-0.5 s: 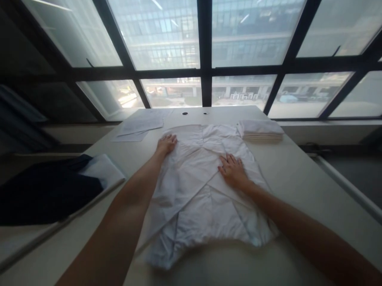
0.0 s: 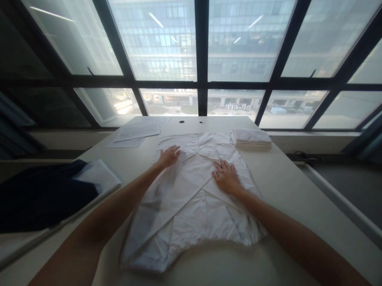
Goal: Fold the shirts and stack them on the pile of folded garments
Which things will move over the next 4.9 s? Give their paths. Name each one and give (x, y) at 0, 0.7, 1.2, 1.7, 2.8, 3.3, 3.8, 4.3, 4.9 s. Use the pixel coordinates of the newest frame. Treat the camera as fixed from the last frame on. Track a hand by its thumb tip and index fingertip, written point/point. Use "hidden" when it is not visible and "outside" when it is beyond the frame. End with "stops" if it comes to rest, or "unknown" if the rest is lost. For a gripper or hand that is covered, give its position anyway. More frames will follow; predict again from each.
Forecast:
white shirt: (200, 189) (194, 183) (199, 190) (198, 196) (196, 181) (198, 186) stops
left hand: (180, 151)/(180, 147) (170, 187)/(174, 176) (175, 228)/(177, 220) (180, 242)/(180, 235) (182, 206)/(185, 188) (180, 209)/(184, 191) (176, 199)/(178, 187) stops
right hand: (214, 172)/(215, 162) (213, 173)/(213, 164) (217, 212)/(216, 213) (220, 225)/(212, 200) (205, 200)/(203, 184) (205, 200)/(202, 188) (210, 190)/(209, 179) stops

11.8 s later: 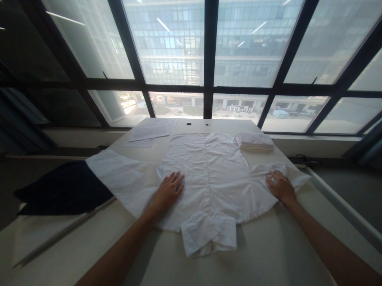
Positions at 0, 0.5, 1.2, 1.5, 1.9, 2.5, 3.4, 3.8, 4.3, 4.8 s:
left hand: (181, 185)/(183, 176) (180, 186)/(183, 176) (181, 185)/(183, 176) (181, 185)/(183, 176) (180, 186)/(182, 178) (180, 185)/(182, 177) (206, 196)/(207, 184) (206, 197)/(208, 185) (194, 191)/(193, 180) (191, 188)/(188, 178)
right hand: (268, 176)/(270, 172) (268, 177)/(269, 172) (268, 177)/(269, 172) (268, 177)/(269, 172) (268, 177)/(268, 172) (268, 177)/(268, 172) (208, 190)/(208, 179) unknown

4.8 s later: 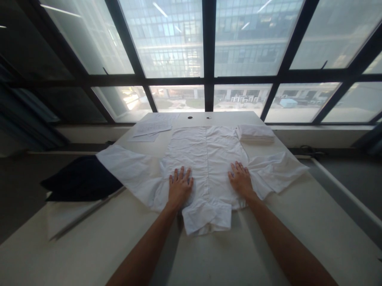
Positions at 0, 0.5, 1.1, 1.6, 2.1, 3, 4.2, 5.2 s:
left hand: (191, 179)/(189, 169) (203, 181)/(202, 171) (212, 189)/(212, 177) (212, 190)/(213, 178) (212, 190)/(213, 178) (212, 189)/(212, 177) (210, 188)/(212, 177) (187, 175)/(183, 167)
right hand: (230, 173)/(232, 164) (224, 175)/(227, 166) (214, 181)/(213, 171) (215, 180)/(216, 170) (216, 180)/(218, 169) (229, 173)/(232, 164) (228, 173)/(230, 165) unknown

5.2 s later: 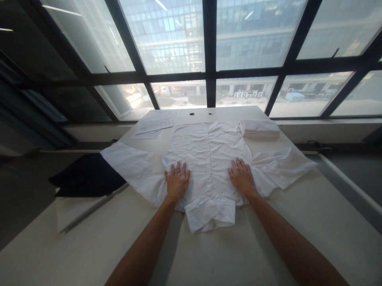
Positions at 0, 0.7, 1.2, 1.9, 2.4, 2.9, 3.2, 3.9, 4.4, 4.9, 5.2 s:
white shirt: (210, 168) (210, 168) (210, 168) (210, 170) (210, 172) (212, 183) (212, 183) (212, 186) stops
left hand: (188, 172)/(185, 163) (196, 175)/(196, 166) (214, 203)/(222, 191) (214, 217)/(224, 202) (210, 228)/(222, 216) (212, 244)/(223, 223) (196, 191)/(199, 181) (164, 196)/(161, 183) (126, 180)/(116, 174) (105, 196)/(104, 186) (174, 187)/(177, 177)

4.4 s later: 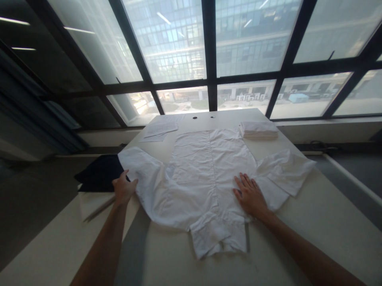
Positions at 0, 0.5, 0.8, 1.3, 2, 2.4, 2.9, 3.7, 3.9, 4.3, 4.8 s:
white shirt: (214, 182) (214, 182) (214, 182) (216, 193) stops
left hand: (138, 177)/(129, 172) (122, 189)/(120, 181) (180, 182)/(183, 174) (194, 196)/(196, 184) (211, 165)/(211, 158) (211, 166)/(211, 160) unknown
right hand: (235, 190)/(235, 178) (235, 190)/(235, 178) (236, 189)/(235, 178) (243, 202)/(242, 188) (214, 167)/(214, 160) (214, 168)/(214, 160) (236, 158)/(239, 152) unknown

